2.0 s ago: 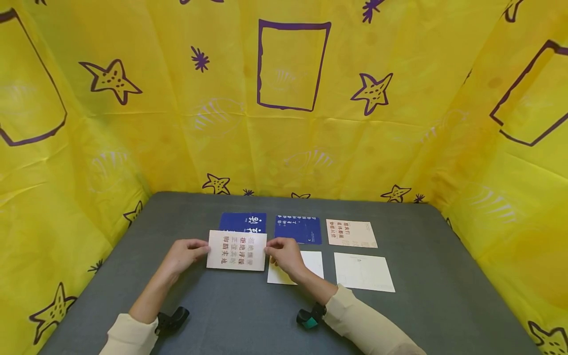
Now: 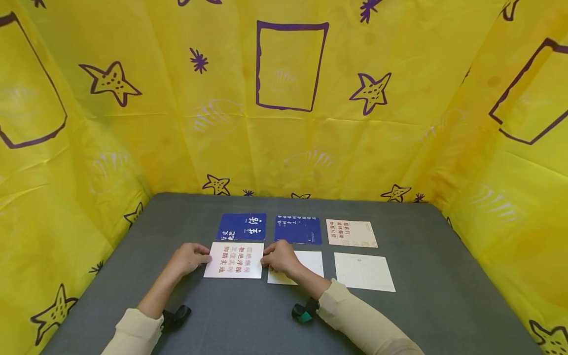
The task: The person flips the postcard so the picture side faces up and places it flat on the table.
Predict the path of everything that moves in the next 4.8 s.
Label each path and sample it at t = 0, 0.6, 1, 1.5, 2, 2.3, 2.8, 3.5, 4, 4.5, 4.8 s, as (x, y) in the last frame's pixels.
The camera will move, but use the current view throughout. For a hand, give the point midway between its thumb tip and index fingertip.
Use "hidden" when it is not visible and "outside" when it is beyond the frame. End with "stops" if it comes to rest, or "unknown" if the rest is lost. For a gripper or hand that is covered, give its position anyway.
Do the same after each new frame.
white postcard with dark characters: (296, 267) (296, 267) (296, 267) (296, 267) (296, 267) (296, 267) (295, 268) (296, 266) (295, 261) (294, 258) (296, 255)
left hand: (203, 259) (211, 252) (230, 253) (253, 260) (265, 267) (267, 269) (268, 271) (262, 270) (263, 269) (264, 261) (264, 258)
right hand: (257, 263) (261, 261) (274, 257) (296, 255) (315, 262) (317, 265) (317, 265) (321, 267) (319, 263) (320, 258) (321, 257)

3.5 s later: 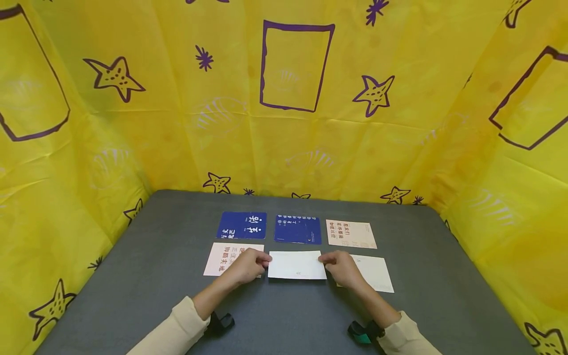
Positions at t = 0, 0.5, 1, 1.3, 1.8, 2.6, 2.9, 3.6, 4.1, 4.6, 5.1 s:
white postcard with dark characters: (296, 265) (296, 261) (295, 257) (296, 255) (297, 254) (299, 250) (299, 254) (299, 255) (299, 258) (300, 262) (299, 264)
left hand: (262, 269) (263, 267) (265, 260) (265, 257) (266, 253) (268, 249) (269, 251) (269, 248) (270, 257) stops
right hand: (321, 267) (320, 263) (320, 258) (321, 256) (323, 254) (324, 251) (325, 253) (324, 256) (324, 260) (323, 265) (326, 267)

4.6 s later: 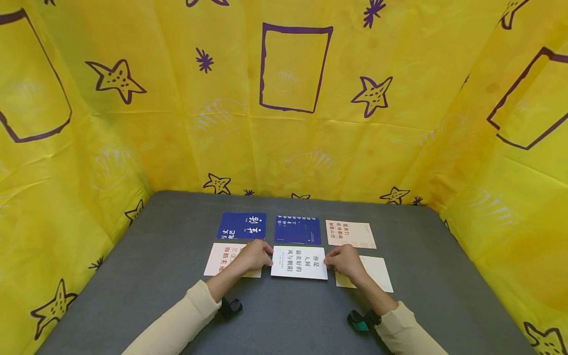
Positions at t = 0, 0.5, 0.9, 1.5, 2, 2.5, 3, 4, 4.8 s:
left hand: (269, 261) (269, 261) (277, 255) (301, 256) (327, 266) (335, 272) (337, 274) (334, 274) (329, 276)
right hand: (322, 264) (325, 267) (338, 263) (362, 260) (378, 267) (382, 270) (384, 270) stops

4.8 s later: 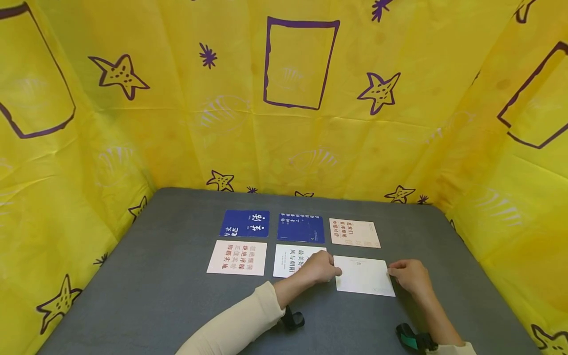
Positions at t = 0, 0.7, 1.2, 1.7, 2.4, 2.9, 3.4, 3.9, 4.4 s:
red postcard with white back: (364, 276) (364, 276) (364, 276) (367, 274) (368, 269) (368, 261) (366, 257) (365, 260) (365, 262)
left hand: (333, 276) (335, 274) (334, 275) (337, 272) (335, 266) (337, 264) (337, 257) stops
right hand: (389, 273) (388, 274) (389, 275) (390, 274) (389, 270) (388, 266) stops

